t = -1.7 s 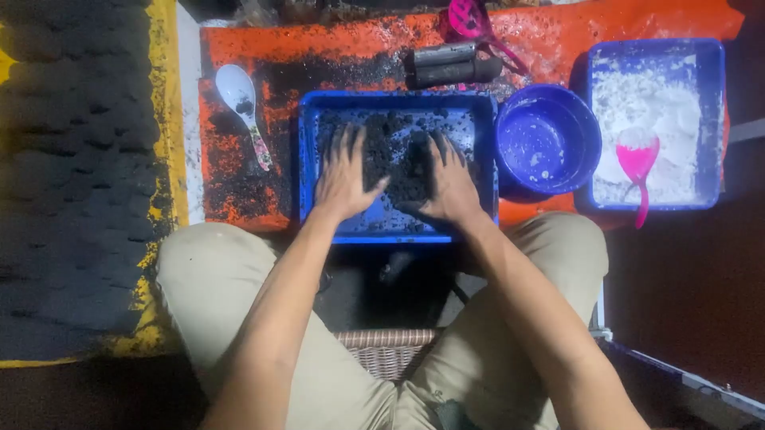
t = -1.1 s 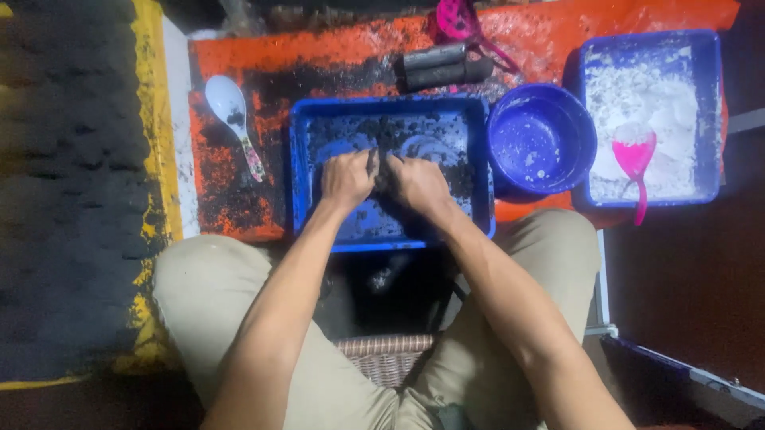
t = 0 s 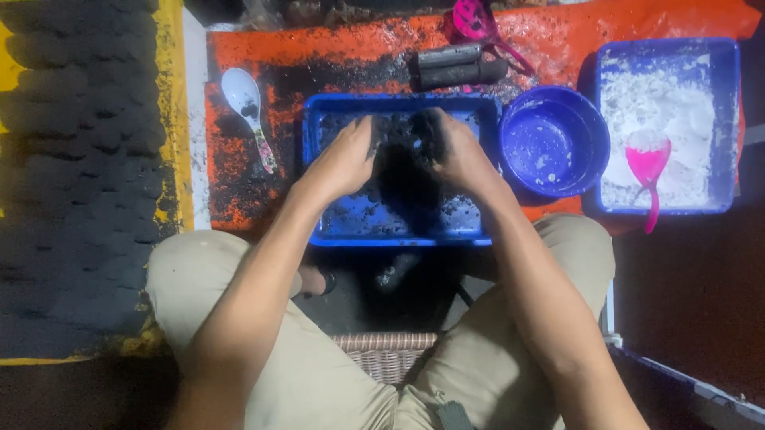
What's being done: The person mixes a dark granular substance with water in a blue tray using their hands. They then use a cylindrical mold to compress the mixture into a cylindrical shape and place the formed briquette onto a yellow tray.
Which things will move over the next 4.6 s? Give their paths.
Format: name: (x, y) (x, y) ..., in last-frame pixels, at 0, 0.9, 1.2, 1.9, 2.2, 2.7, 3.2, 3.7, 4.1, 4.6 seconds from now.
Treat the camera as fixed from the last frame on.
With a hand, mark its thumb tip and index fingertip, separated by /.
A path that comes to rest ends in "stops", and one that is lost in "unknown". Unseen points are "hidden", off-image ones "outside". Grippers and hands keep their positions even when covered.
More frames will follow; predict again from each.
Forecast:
left hand: (370, 152)/(377, 122) (382, 143)/(390, 128) (373, 137)/(372, 140) (384, 141)/(377, 150) (380, 149)/(379, 124) (374, 144)/(368, 129) (386, 138)/(382, 139) (372, 165)/(375, 159) (387, 172)/(370, 162) (396, 194)/(393, 143)
right hand: (410, 153)/(414, 112) (432, 137)/(431, 118) (444, 128)/(441, 129) (420, 113)/(428, 125) (423, 113)/(428, 113) (446, 143)/(444, 133) (446, 143)/(444, 133) (408, 193)/(403, 153) (419, 177)/(424, 155) (407, 195)/(408, 145)

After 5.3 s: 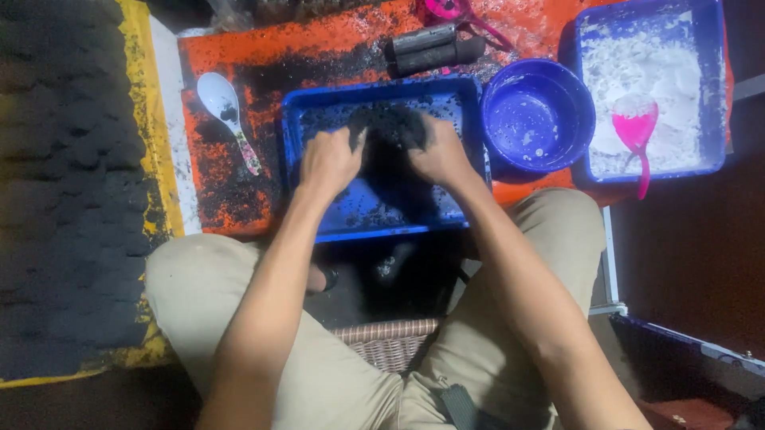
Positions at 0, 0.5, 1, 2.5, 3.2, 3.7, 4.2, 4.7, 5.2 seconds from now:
dark granular mixture: (388, 141) (394, 149) (389, 147) (390, 152) (388, 162) (393, 156) (388, 154) (356, 142) (380, 159)
left hand: (364, 150)/(354, 153) (362, 150)/(367, 120) (370, 148)/(367, 124) (351, 147)/(360, 109) (384, 123)/(358, 155) (361, 135)/(360, 135) (353, 155)/(358, 149) (357, 173)/(332, 123) (379, 181)/(349, 116)
right hand: (404, 145)/(398, 129) (415, 139)/(417, 127) (400, 138)/(399, 95) (419, 136)/(411, 107) (442, 140)/(433, 94) (448, 141)/(443, 132) (433, 176)/(438, 135) (378, 181)/(365, 129) (403, 214)/(409, 125)

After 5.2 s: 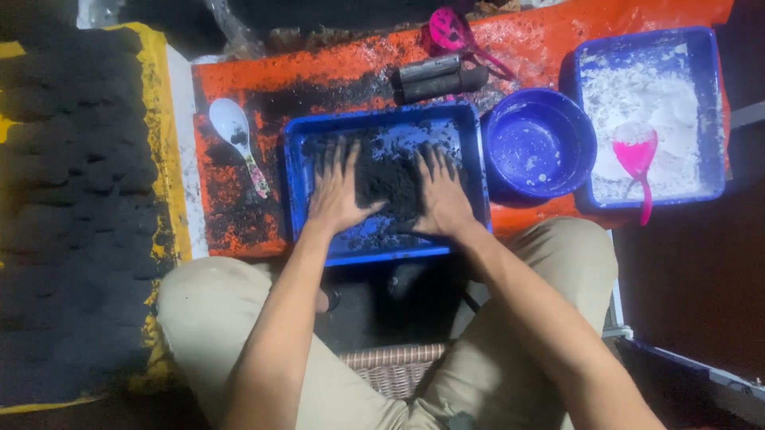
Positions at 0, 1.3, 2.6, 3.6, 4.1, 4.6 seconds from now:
left hand: (387, 203)/(359, 140) (378, 162)/(373, 169) (354, 165)/(358, 151) (371, 155)/(368, 159) (380, 159)/(381, 149) (361, 160)/(364, 150)
right hand: (409, 236)/(416, 149) (427, 163)/(429, 155) (434, 155)/(426, 140) (432, 157)/(418, 127) (420, 128)/(422, 133) (423, 157)/(418, 124)

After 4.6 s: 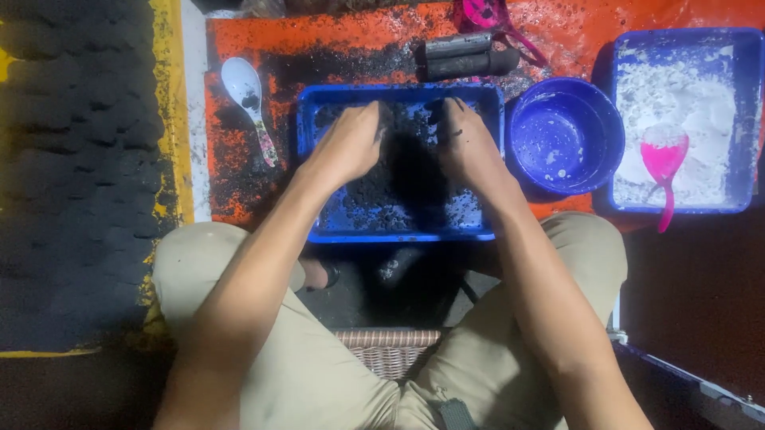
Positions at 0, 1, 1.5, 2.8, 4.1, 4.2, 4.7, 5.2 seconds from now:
left hand: (375, 141)/(379, 130) (406, 133)/(391, 145) (408, 184)/(394, 127) (382, 154)/(383, 142) (382, 135)/(385, 120) (381, 137)/(391, 121) (385, 128)/(387, 116) (374, 118)/(379, 115)
right hand: (440, 142)/(438, 106) (455, 157)/(452, 148) (402, 204)/(408, 127) (427, 157)/(428, 124) (432, 148)/(432, 109) (422, 141)/(423, 99) (432, 127)/(428, 122) (434, 131)/(430, 120)

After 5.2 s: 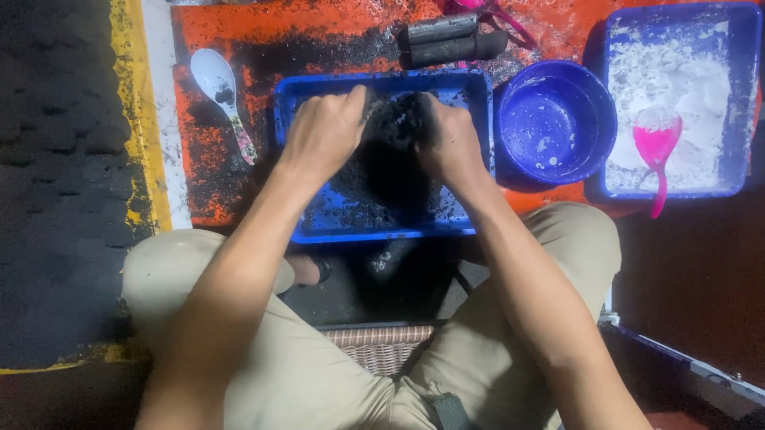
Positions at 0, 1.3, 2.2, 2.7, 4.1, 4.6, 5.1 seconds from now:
dark granular mixture: (391, 146) (399, 155) (367, 173) (369, 159) (363, 191) (378, 167) (385, 166)
left hand: (356, 112)/(361, 108) (406, 203)/(368, 118) (347, 169)/(343, 136) (355, 151)/(354, 141) (356, 166)/(355, 139) (349, 147)/(355, 131) (349, 148)/(348, 105)
right hand: (421, 124)/(416, 113) (425, 154)/(420, 127) (384, 220)/(378, 132) (393, 153)/(396, 142) (411, 139)/(416, 123) (417, 132)/(412, 115) (424, 149)/(419, 88)

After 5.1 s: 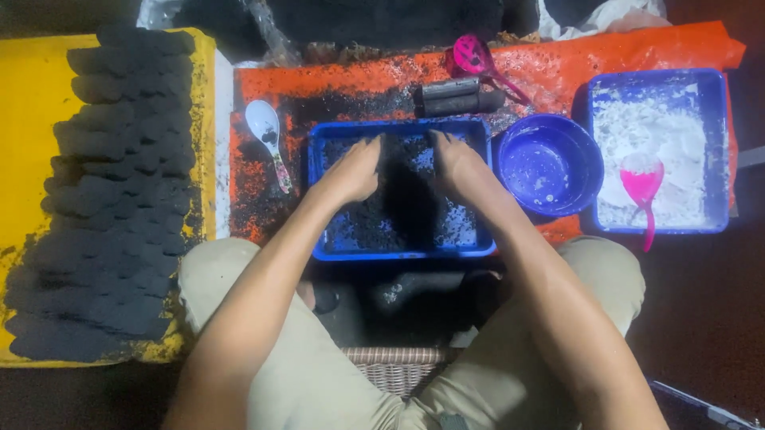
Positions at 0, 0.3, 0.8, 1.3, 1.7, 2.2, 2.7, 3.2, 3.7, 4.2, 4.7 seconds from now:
dark granular mixture: (402, 191) (399, 192) (388, 186) (376, 193) (397, 206) (399, 194) (394, 190) (394, 194) (395, 199) (407, 197) (403, 194)
left hand: (374, 174)/(374, 143) (384, 168)/(380, 167) (367, 164)/(377, 151) (376, 228)/(349, 167) (389, 232)/(372, 177) (317, 168)/(320, 131) (309, 159)/(316, 145) (326, 171)/(323, 151) (404, 212)/(393, 174) (397, 188)/(394, 182) (379, 158)/(375, 156)
right hand: (434, 179)/(430, 132) (435, 172)/(435, 157) (403, 201)/(414, 147) (396, 197)/(384, 174) (423, 243)/(422, 171) (354, 225)/(347, 207) (339, 247)/(345, 249) (416, 206)/(405, 193) (407, 217)/(399, 179) (431, 190)/(434, 170) (442, 140)/(443, 136)

